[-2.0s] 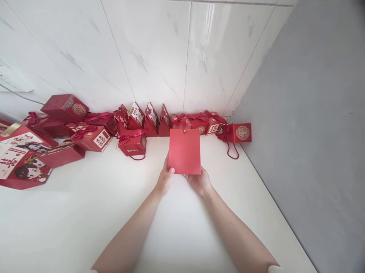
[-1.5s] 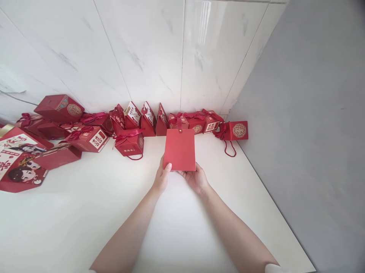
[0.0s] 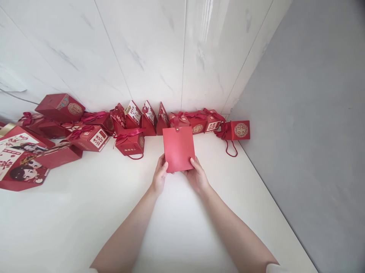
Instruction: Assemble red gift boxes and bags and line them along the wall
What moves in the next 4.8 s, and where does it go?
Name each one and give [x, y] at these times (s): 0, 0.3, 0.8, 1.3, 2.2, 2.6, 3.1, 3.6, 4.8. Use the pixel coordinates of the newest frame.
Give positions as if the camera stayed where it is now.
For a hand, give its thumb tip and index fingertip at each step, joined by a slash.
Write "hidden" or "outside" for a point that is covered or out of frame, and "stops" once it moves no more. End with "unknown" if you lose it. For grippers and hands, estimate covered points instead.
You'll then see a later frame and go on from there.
right hand: [192, 158]/[190, 150] [192, 158]/[190, 150] [191, 158]/[190, 150] [195, 157]/[189, 150] [192, 160]/[187, 158] [199, 158]/[185, 153] [195, 158]/[191, 154] [190, 161]/[189, 154] [186, 167]/[184, 156]

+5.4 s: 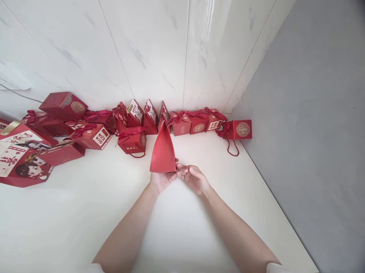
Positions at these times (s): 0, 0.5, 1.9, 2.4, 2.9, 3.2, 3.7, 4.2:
red gift box with clear window: [163, 152] [171, 151] [179, 156] [179, 156] [179, 156] [178, 156] [179, 155] [176, 145]
left hand: [166, 160]/[177, 160] [165, 157]/[177, 159] [168, 163]/[172, 163] [172, 163]/[169, 156] [171, 163]/[168, 155] [170, 163]/[168, 156] [166, 162]/[171, 164] [159, 164]/[169, 164]
right hand: [189, 168]/[186, 173] [190, 164]/[183, 163] [189, 161]/[185, 169] [189, 161]/[185, 168] [189, 161]/[185, 167] [186, 163]/[184, 164] [188, 163]/[184, 162] [193, 161]/[190, 151]

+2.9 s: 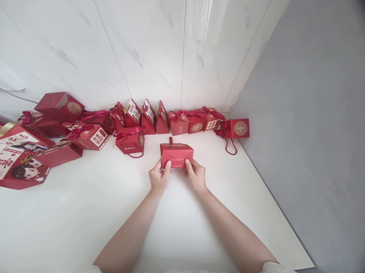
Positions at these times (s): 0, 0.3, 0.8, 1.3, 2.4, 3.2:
red gift box with clear window: [177, 155] [176, 155] [177, 155] [174, 144] [179, 152] [179, 152]
left hand: [169, 162]/[166, 155] [168, 162]/[167, 156] [164, 161]/[170, 163] [157, 163]/[167, 164] [163, 160]/[168, 157] [164, 159]/[169, 156]
right hand: [187, 161]/[183, 166] [184, 162]/[182, 164] [186, 162]/[182, 161] [191, 161]/[188, 151] unknown

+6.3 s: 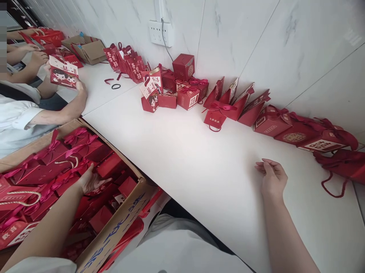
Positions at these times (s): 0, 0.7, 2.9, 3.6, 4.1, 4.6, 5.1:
red triangular gift box with wedding couple picture: [253, 109] [253, 109] [253, 109] [253, 109] [253, 102] [248, 130] [240, 171]
left hand: [99, 161]/[110, 173] [122, 166]/[104, 167] [253, 120]/[253, 109] [254, 90]/[256, 88] [271, 94]/[258, 95] unknown

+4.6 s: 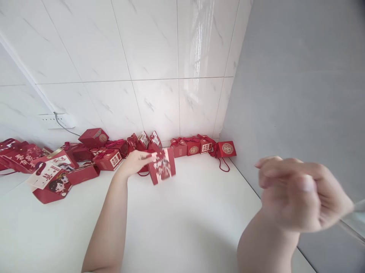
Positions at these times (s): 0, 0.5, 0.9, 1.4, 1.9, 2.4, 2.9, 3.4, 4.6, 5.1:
red triangular gift box with wedding couple picture: [168, 168] [174, 211] [172, 205] [170, 196] [173, 182] [177, 173] [174, 177] [175, 167] [176, 175] [176, 170]
right hand: [314, 184]/[287, 185] [192, 192]/[184, 197] [189, 199]/[169, 180] [193, 183]/[189, 175] [176, 174]/[176, 170] [182, 175]/[182, 170] [181, 186]/[177, 177] [181, 183]/[180, 180] [185, 177]/[185, 176] [186, 175]/[181, 175]

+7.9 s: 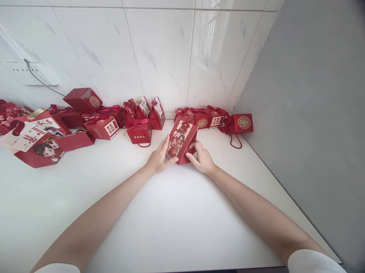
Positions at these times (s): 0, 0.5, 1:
left hand: [177, 157]/[169, 135] [173, 153]/[179, 143] [176, 163]/[177, 140]
right hand: [186, 154]/[187, 148] [178, 160]/[190, 135] [186, 152]/[184, 134]

